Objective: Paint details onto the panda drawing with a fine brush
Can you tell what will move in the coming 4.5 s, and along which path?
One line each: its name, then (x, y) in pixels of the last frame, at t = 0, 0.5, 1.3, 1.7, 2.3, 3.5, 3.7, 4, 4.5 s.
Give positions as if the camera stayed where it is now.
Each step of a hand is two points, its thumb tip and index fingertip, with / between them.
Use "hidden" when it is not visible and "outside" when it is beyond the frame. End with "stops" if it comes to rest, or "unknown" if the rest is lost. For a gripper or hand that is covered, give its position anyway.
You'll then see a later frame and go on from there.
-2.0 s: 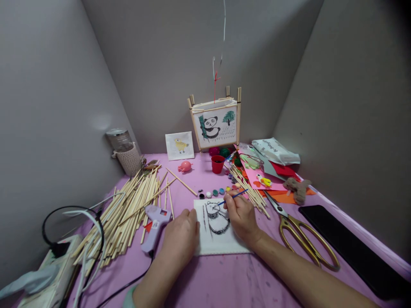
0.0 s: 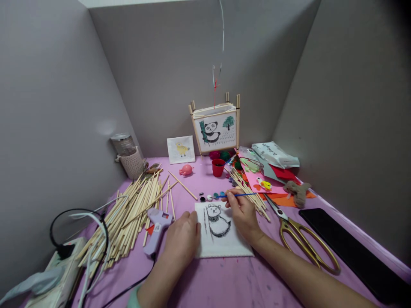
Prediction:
fine blue paintbrush: (236, 196) (217, 193) (239, 202) (237, 203) (233, 207) (231, 210) stops
right hand: (229, 194)/(225, 196) (214, 191)/(211, 199) (237, 196)/(235, 204) (234, 198)/(232, 208) (228, 205)/(225, 211) (225, 211)/(221, 221) (224, 212)/(221, 222) (224, 213)/(222, 225) (224, 213)/(220, 220)

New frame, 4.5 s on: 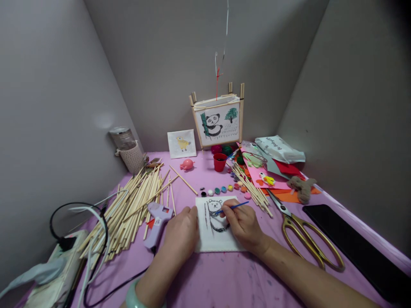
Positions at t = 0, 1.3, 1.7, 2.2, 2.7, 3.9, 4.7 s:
fine blue paintbrush: (231, 208) (231, 204) (225, 207) (224, 210) (225, 212) (222, 189) (230, 203)
right hand: (225, 208)/(221, 215) (225, 205)/(220, 208) (219, 209)/(215, 208) (219, 210)/(215, 210) (219, 212)/(215, 213) (218, 188)/(214, 192) (224, 205)/(220, 209)

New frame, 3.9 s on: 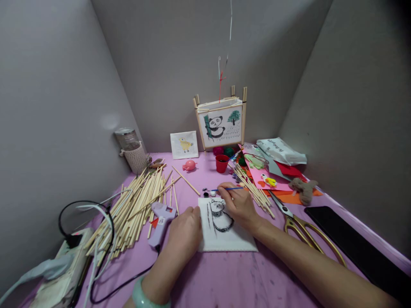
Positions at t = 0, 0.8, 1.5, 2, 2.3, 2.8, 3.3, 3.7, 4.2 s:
fine blue paintbrush: (225, 189) (233, 204) (227, 208) (229, 210) (227, 212) (229, 214) (227, 217) (229, 217) (234, 201)
right hand: (221, 189)/(217, 192) (227, 205)/(223, 209) (221, 209)/(218, 212) (223, 209)/(220, 212) (221, 211)/(218, 217) (223, 213)/(221, 219) (221, 217)/(220, 224) (222, 216)/(221, 224) (229, 200)/(222, 200)

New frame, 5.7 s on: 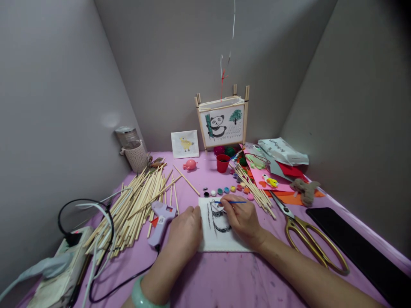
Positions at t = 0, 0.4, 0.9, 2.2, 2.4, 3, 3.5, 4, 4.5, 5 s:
fine blue paintbrush: (230, 202) (229, 203) (240, 198) (249, 189) (246, 188) (246, 188) (246, 188) (244, 188) stops
left hand: (198, 217)/(199, 218) (199, 216)/(199, 218) (199, 217)/(199, 219) (185, 198)/(184, 220) (181, 200)/(185, 220) (179, 203)/(186, 221) (184, 206)/(189, 224) (187, 206)/(188, 225) (188, 206)/(187, 226) (191, 206)/(189, 228)
right hand: (224, 202)/(220, 203) (224, 203)/(220, 206) (234, 197)/(227, 201) (247, 185)/(239, 188) (247, 185)/(239, 187) (247, 185)/(239, 188) (247, 186)/(239, 187) (244, 187)/(237, 187) (241, 189)/(235, 189) (241, 189)/(234, 189)

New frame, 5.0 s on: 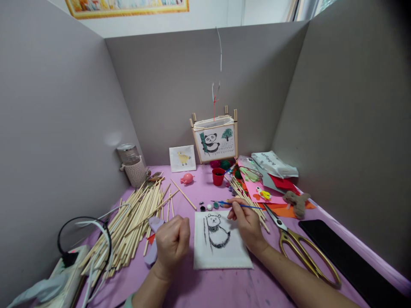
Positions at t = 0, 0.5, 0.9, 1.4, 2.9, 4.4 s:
fine blue paintbrush: (236, 204) (236, 205) (237, 206) (238, 206) (232, 209) (224, 203)
left hand: (186, 222)/(184, 244) (187, 222)/(185, 243) (189, 222)/(186, 243) (189, 222)/(187, 243) (193, 223)/(198, 226) (195, 225)/(197, 225)
right hand: (234, 203)/(228, 203) (233, 204)/(228, 204) (233, 204)/(227, 205) (233, 204)/(227, 206) (226, 207)/(221, 208) (219, 201)/(215, 207)

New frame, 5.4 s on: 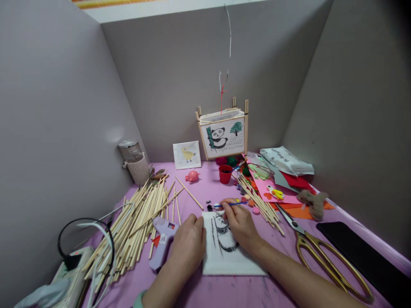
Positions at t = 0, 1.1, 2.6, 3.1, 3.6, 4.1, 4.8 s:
fine blue paintbrush: (229, 204) (234, 202) (229, 207) (227, 208) (235, 205) (238, 215) (237, 218)
right hand: (225, 203)/(221, 214) (231, 199)/(227, 203) (224, 205)/(219, 213) (223, 206)/(217, 210) (231, 202)/(226, 206) (232, 214)/(227, 218) (230, 217)/(225, 223)

